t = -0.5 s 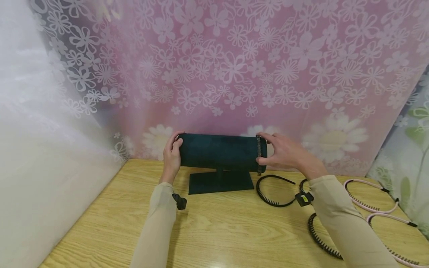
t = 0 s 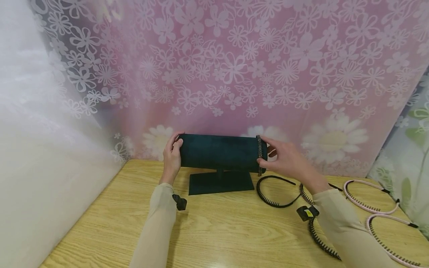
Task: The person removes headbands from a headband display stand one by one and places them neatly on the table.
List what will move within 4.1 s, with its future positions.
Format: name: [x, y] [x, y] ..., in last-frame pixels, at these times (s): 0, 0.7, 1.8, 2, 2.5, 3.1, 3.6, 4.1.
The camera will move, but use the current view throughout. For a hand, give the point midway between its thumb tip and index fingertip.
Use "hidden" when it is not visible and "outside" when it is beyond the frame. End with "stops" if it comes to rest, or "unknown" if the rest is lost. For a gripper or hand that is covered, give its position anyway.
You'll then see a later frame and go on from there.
dark toothed headband: [260, 154] [265, 155] [281, 157] [286, 164] [289, 185] [283, 206] [277, 223] hidden
right hand: [263, 149] [270, 152] [290, 158] [296, 166] [297, 189] [289, 214] [279, 235] unknown

